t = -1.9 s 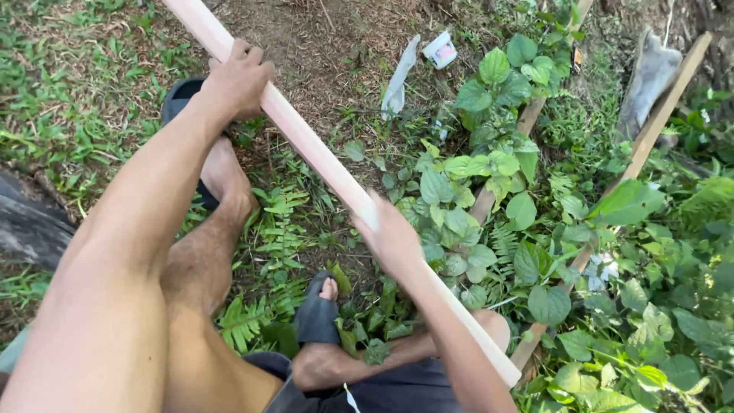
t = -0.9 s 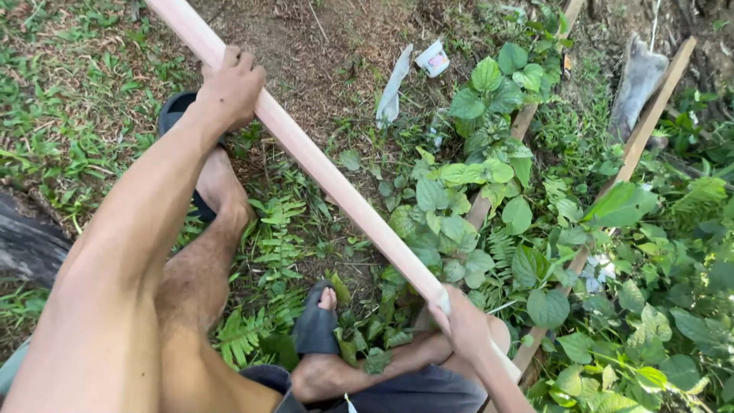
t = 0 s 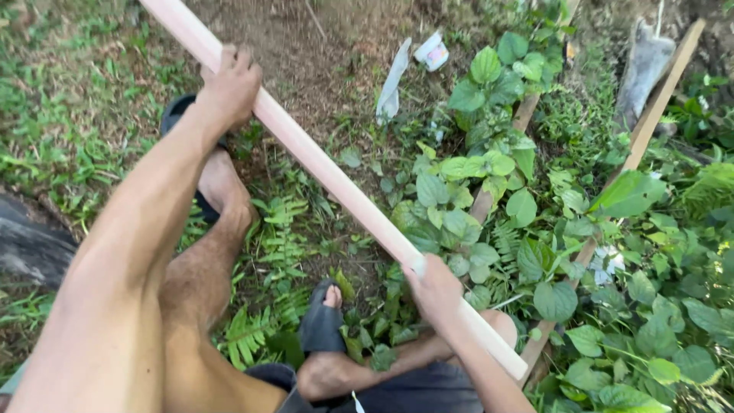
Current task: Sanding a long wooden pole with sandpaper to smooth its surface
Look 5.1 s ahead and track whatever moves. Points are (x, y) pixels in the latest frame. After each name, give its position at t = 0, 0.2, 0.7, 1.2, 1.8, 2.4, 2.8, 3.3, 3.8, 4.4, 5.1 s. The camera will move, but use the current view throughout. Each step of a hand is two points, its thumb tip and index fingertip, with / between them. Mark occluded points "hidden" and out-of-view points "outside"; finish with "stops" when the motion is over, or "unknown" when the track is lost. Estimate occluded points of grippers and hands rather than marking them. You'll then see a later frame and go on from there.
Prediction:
long pale wooden pole: (333, 179) (297, 145) (333, 182) (288, 136) (321, 167) (335, 181) (320, 167) (321, 169) (336, 184) (323, 170) (345, 191)
folded piece of sandpaper: (416, 265) (306, 152) (447, 302) (296, 149) (334, 185) (410, 263) (333, 188) (329, 192) (359, 213) (339, 194) (366, 226)
right hand: (403, 267)/(422, 270) (291, 153)/(309, 157) (442, 302)/(450, 302) (277, 150)/(298, 157) (315, 183)/(342, 187) (397, 265)/(414, 259) (316, 194)/(342, 181) (311, 204)/(346, 173) (359, 234)/(378, 218) (324, 200)/(335, 173) (354, 228)/(366, 207)

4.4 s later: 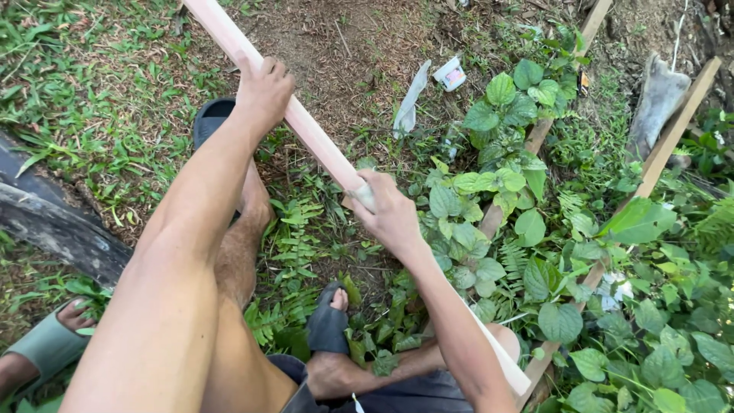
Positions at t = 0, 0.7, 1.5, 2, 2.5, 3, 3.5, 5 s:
long pale wooden pole: (345, 174) (364, 197) (338, 167) (332, 164) (366, 201) stops
folded piece of sandpaper: (362, 195) (383, 229) (349, 195) (341, 183) (449, 303) (429, 271) (452, 302) (444, 297)
left hand: (280, 99)/(286, 84) (281, 103)/(286, 83) (277, 104)/(285, 81) (277, 104)/(285, 80) (294, 125)/(312, 110) (298, 151)/(302, 140) (304, 139)/(294, 132) (306, 140)/(295, 136)
right hand: (348, 200)/(360, 176) (372, 230)/(385, 211) (337, 192)/(349, 169) (334, 178)/(340, 164) (440, 299)/(449, 277) (417, 272)/(419, 251) (445, 303)/(445, 280) (436, 298)/(444, 276)

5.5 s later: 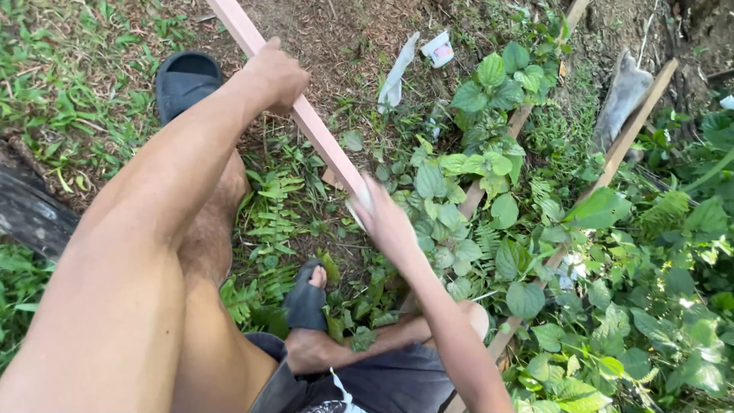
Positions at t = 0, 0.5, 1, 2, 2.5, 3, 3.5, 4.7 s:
folded piece of sandpaper: (361, 201) (393, 249) (406, 259) (357, 159) (407, 223) (435, 261) (340, 123) (436, 284)
left hand: (293, 100)/(283, 98) (299, 109)/(289, 101) (284, 98)/(277, 90) (297, 116)/(287, 107) (297, 117)/(296, 103) (298, 113)/(293, 105) (303, 107)/(296, 100) (292, 113)/(287, 102)
right hand: (349, 204)/(356, 190) (388, 239)/(396, 228) (411, 257)/(412, 239) (344, 156)/(342, 152) (392, 223)/(398, 223) (424, 260)/(420, 258) (326, 124)/(327, 115) (424, 282)/(427, 271)

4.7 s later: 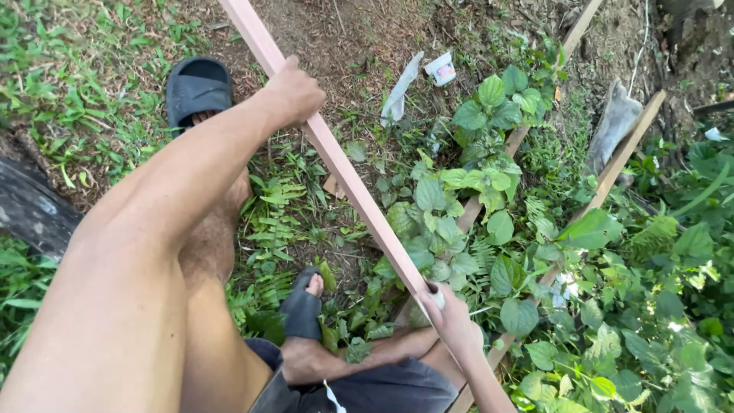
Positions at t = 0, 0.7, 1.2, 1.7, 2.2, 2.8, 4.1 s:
long pale wooden pole: (353, 186) (353, 189) (353, 183) (354, 186) (349, 181) (348, 177) (340, 178)
folded piece of sandpaper: (434, 301) (425, 303) (375, 223) (413, 259) (364, 171) (429, 286) (383, 224)
left hand: (303, 123)/(299, 112) (297, 119)/(293, 107) (307, 117)/(296, 111) (299, 117)/(294, 107) (303, 119)/(298, 111) (302, 116)/(299, 110) (293, 106)/(299, 104)
right hand: (422, 297)/(425, 286) (413, 306)/(425, 289) (366, 218)/(375, 213) (405, 253)/(401, 247) (355, 166)/(351, 167) (427, 286)/(426, 279) (374, 224)/(373, 232)

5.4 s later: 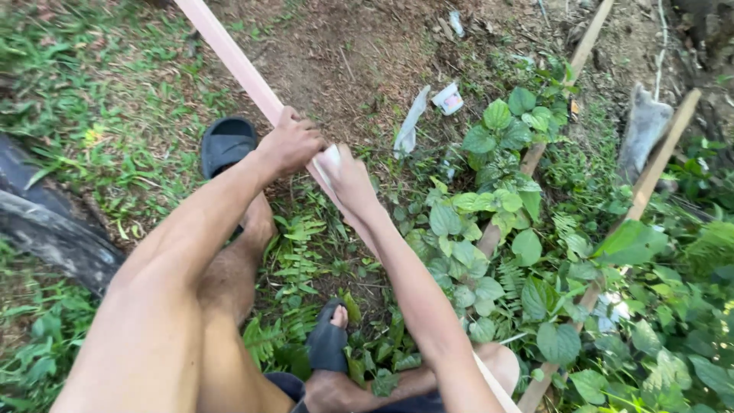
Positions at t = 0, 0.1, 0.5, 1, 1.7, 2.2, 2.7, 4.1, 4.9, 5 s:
long pale wooden pole: (344, 206) (343, 207) (359, 218) (353, 210) (326, 179) (370, 224) (367, 220) (357, 213) (358, 222) (360, 224)
folded piece of sandpaper: (328, 161) (326, 159) (465, 348) (368, 231) (338, 198) (466, 337) (403, 274) (370, 226) (444, 327) (402, 268)
left hand: (314, 148)/(315, 148) (308, 143)/(310, 146) (313, 156)/(308, 154) (311, 141)/(305, 148) (308, 156)/(308, 152) (314, 160)/(309, 156) (311, 152)/(305, 150) (312, 149)/(314, 149) (315, 172)/(326, 163) (316, 170)/(326, 165)
right hand: (325, 165)/(333, 153) (316, 160)/(329, 156) (461, 342)/(459, 331) (374, 238)/(365, 224) (334, 194)/(343, 191) (462, 333)/(454, 318) (401, 274)/(407, 254) (372, 206)/(358, 228) (441, 325)/(448, 321) (398, 271)/(406, 260)

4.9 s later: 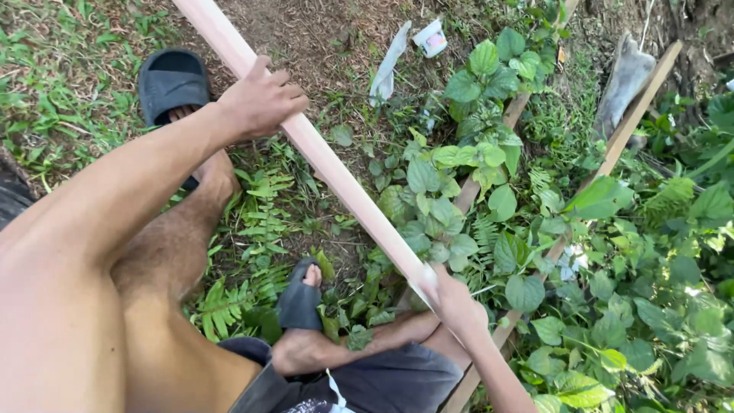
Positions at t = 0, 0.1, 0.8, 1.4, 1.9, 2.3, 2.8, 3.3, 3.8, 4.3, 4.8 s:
long pale wooden pole: (336, 174) (338, 176) (341, 175) (336, 172) (325, 161) (334, 175) (324, 163) (335, 184) (337, 197) (330, 186) (334, 180)
folded piece of sandpaper: (425, 282) (384, 225) (424, 281) (408, 271) (317, 144) (442, 300) (341, 179) (366, 237) (414, 299) (317, 161) (410, 261)
left hand: (285, 115)/(298, 105) (286, 113)/(298, 108) (282, 133)/(295, 117) (274, 123)/(299, 110) (280, 131)/(282, 120) (272, 131)/(285, 113) (275, 129)/(281, 115) (279, 124)/(292, 113) (271, 131)/(264, 129) (268, 133)/(270, 118) (271, 129)/(273, 115)
right hand: (422, 281)/(429, 277) (380, 228)/(388, 216) (418, 281)/(425, 268) (402, 268)/(408, 248) (314, 141)/(322, 128) (438, 299)/(439, 282) (331, 172)/(329, 153) (361, 231)/(368, 210) (413, 291)/(410, 269) (309, 157)/(310, 147) (413, 272)/(402, 258)

